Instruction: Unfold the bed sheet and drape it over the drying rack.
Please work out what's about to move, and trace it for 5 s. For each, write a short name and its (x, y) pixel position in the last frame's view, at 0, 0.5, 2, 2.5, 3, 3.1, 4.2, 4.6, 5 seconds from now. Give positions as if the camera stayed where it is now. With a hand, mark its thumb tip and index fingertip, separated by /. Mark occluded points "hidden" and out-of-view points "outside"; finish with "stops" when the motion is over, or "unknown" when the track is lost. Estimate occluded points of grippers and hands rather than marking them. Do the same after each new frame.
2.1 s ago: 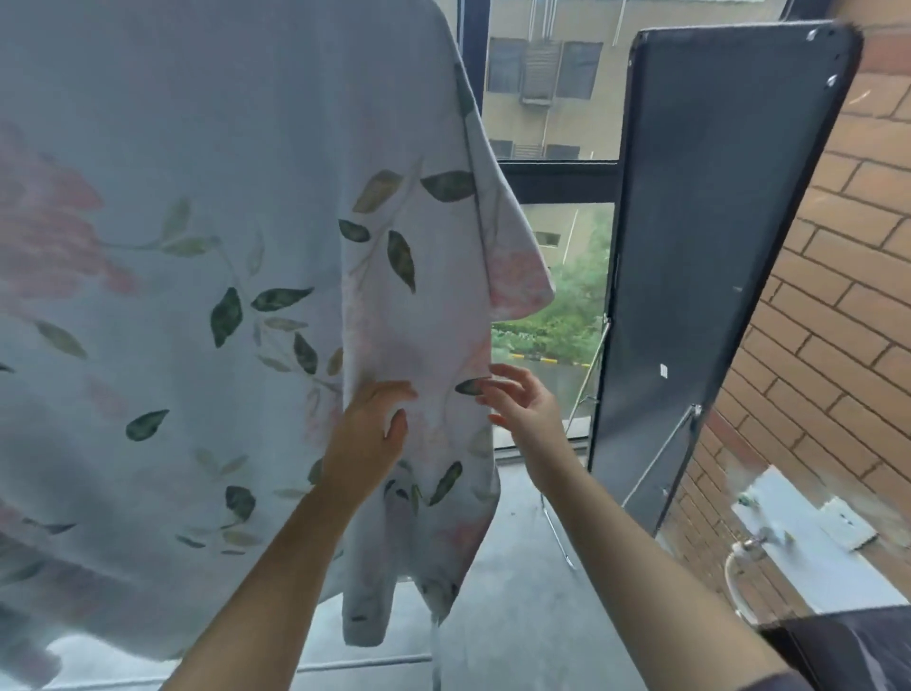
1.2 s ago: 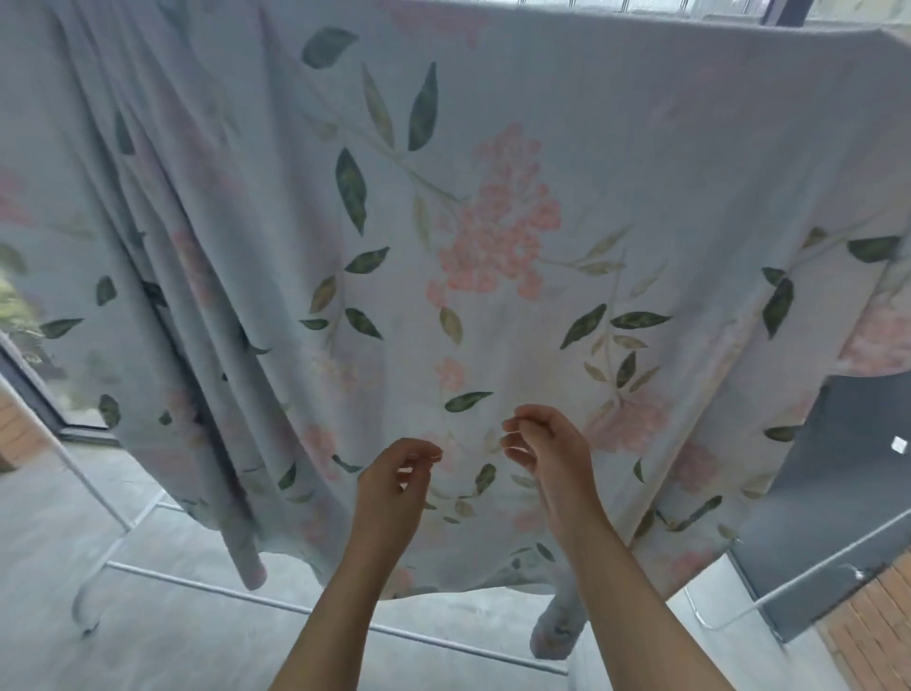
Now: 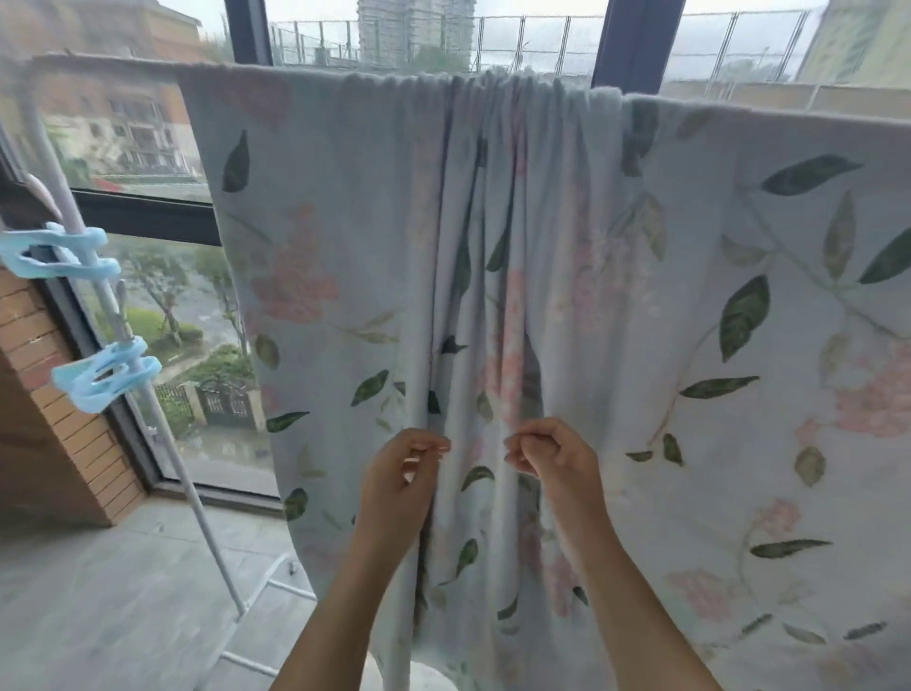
floral bed sheet: (626, 370) (626, 370) (457, 313) (438, 307) (455, 307) (473, 306) (534, 314) (547, 312) (550, 315)
left hand: (426, 451)/(449, 446) (340, 375)/(356, 369) outside/(158, 10) (61, 22)/(93, 58) (288, 102)/(291, 78) (346, 94)/(355, 78) (438, 42)/(444, 42) (540, 59)/(521, 88) (541, 40)/(530, 71)
right hand: (524, 444)/(513, 436) (405, 368)/(393, 355) (240, 34)/(249, 70) (196, 47)/(245, 86) (375, 57)/(396, 54) (456, 62)/(473, 56) (610, 65)/(608, 99) (661, 65)/(679, 109) (717, 69)/(718, 143)

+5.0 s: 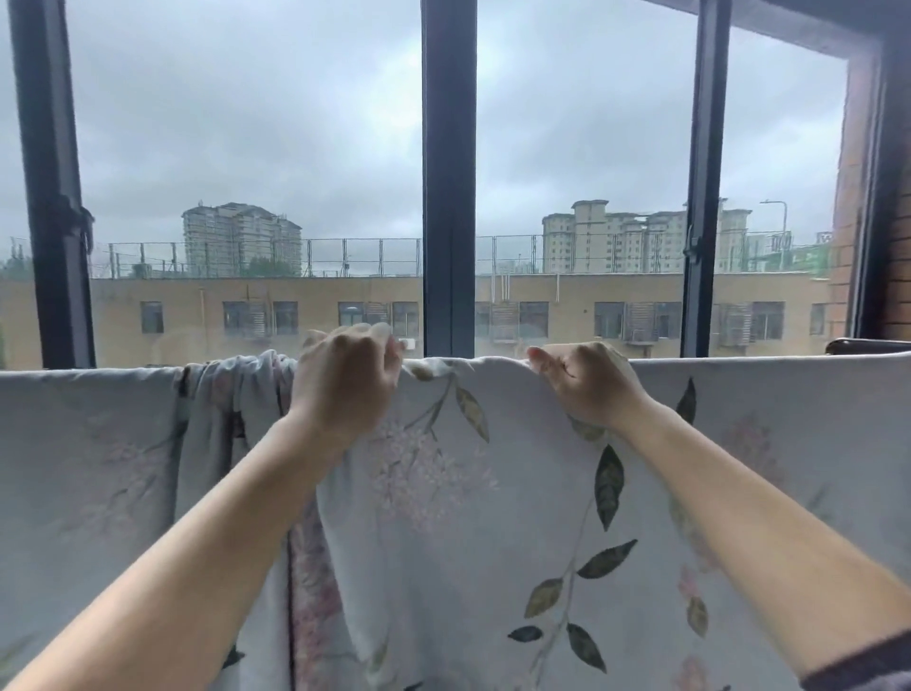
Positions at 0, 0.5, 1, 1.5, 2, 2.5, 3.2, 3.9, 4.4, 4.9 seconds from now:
floral bed sheet: (441, 527) (463, 532) (502, 539) (595, 594) outside outside outside outside outside outside
left hand: (397, 333)/(389, 350) (457, 363)/(441, 330) outside/(488, 674) outside outside unknown
right hand: (529, 345)/(545, 386) (546, 352)/(546, 336) outside/(638, 678) outside outside outside outside outside outside outside

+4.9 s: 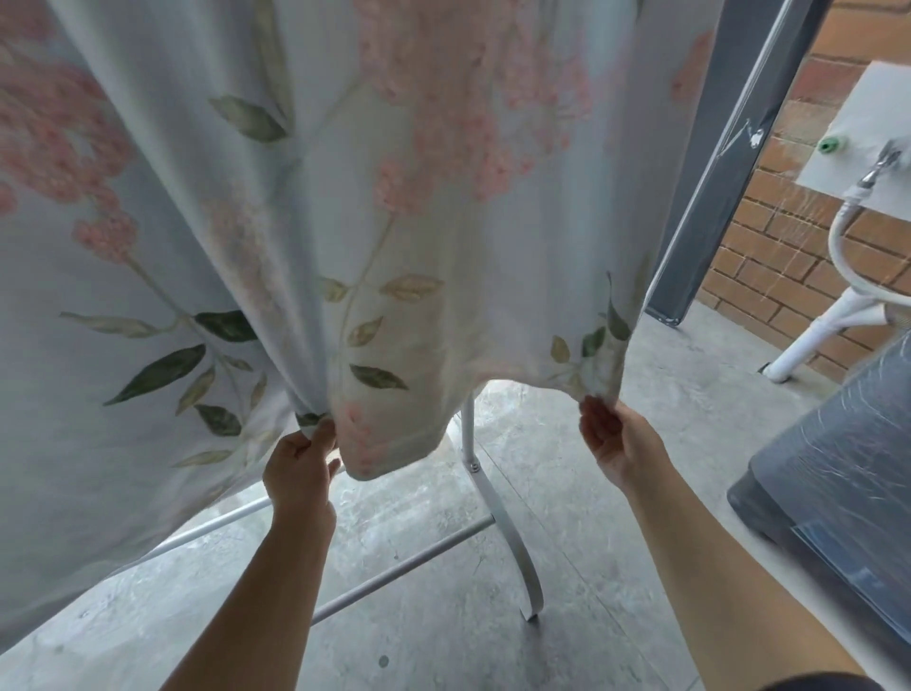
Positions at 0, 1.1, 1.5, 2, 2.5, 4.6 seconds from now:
floral bed sheet: (313, 242) (233, 206) outside hidden hidden hidden
left hand: (336, 422)/(330, 424) (308, 426)/(334, 463) outside unknown
right hand: (598, 399)/(584, 390) (565, 385)/(581, 353) outside unknown

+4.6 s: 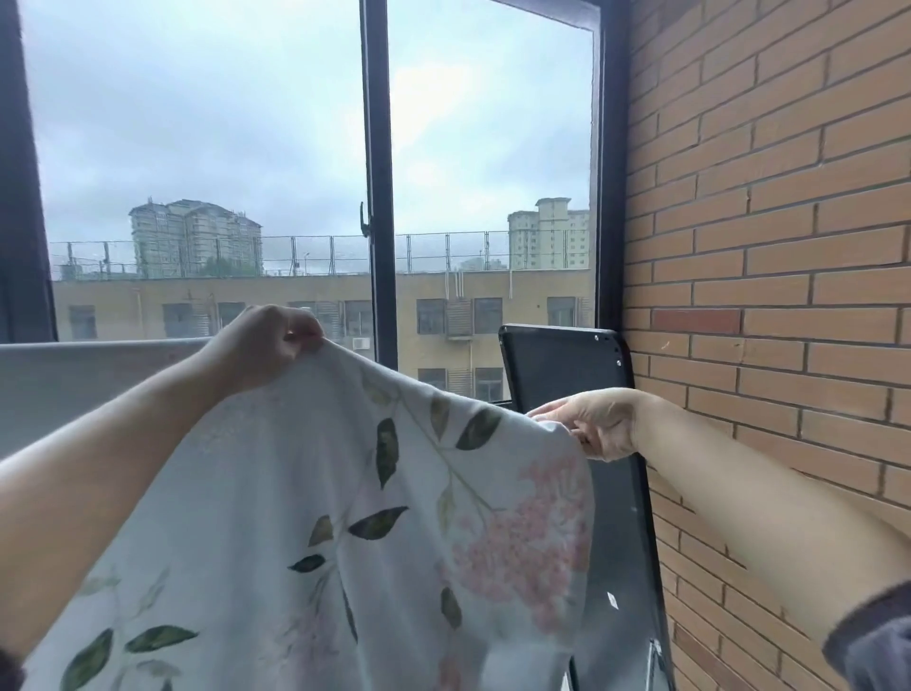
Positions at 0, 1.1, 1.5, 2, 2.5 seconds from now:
floral bed sheet: (285, 520) (321, 488) (308, 491) (298, 506) (190, 517)
left hand: (311, 342)/(321, 344) (346, 328)/(328, 346) (323, 321)/(300, 348) (318, 324)/(310, 363) (299, 321)/(275, 354)
right hand: (532, 431)/(522, 431) (605, 310)/(600, 307) (601, 313)/(595, 312) (581, 380)/(577, 369) (334, 398)/(332, 403)

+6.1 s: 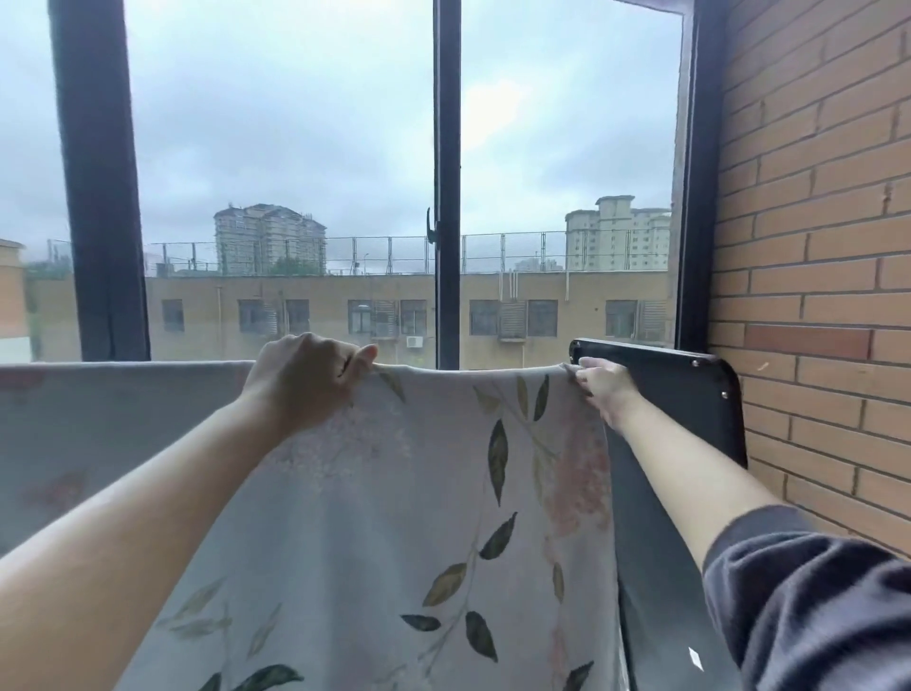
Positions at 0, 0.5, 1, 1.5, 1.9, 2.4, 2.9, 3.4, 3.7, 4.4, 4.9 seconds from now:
floral bed sheet: (327, 534) (240, 542) (213, 561) (124, 567) (40, 559) outside outside outside outside outside outside
left hand: (372, 337)/(344, 381) (369, 338)/(334, 384) (368, 337)/(333, 382) (167, 333)/(153, 374) (95, 337)/(101, 370) outside outside outside outside outside outside

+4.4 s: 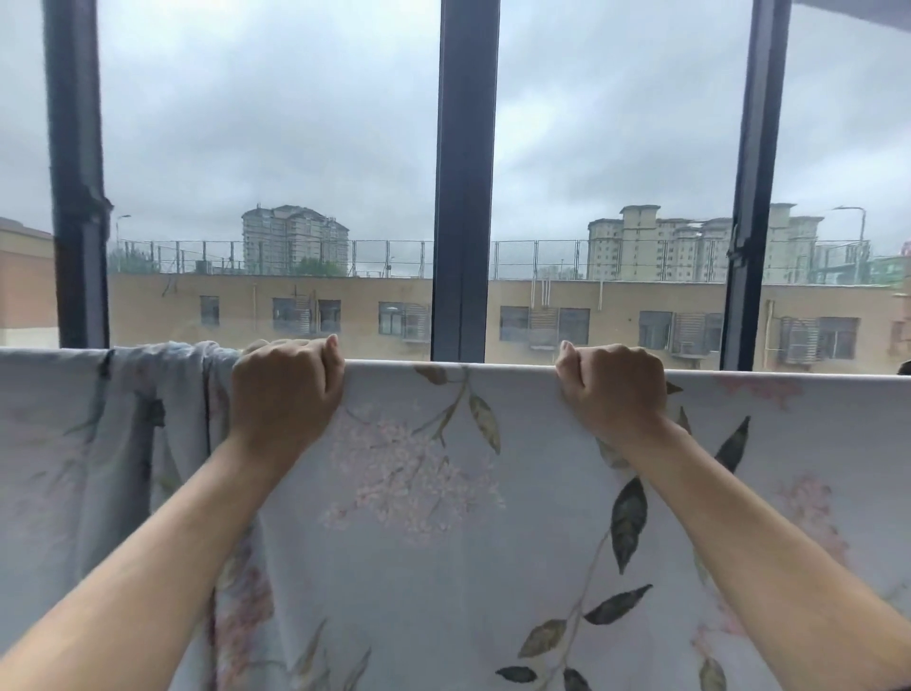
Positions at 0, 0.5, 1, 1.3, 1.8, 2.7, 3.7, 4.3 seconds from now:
floral bed sheet: (427, 534) (297, 529) (242, 551) (242, 539) (187, 542) outside outside outside
left hand: (328, 337)/(316, 380) (268, 345)/(257, 378) (133, 336)/(121, 377) (144, 333)/(139, 376) (34, 332)/(32, 375) outside outside outside
right hand: (566, 340)/(579, 386) (418, 340)/(440, 388) (410, 336)/(425, 385) (310, 336)/(336, 379) (273, 338)/(296, 383) (20, 324)/(61, 377) outside outside

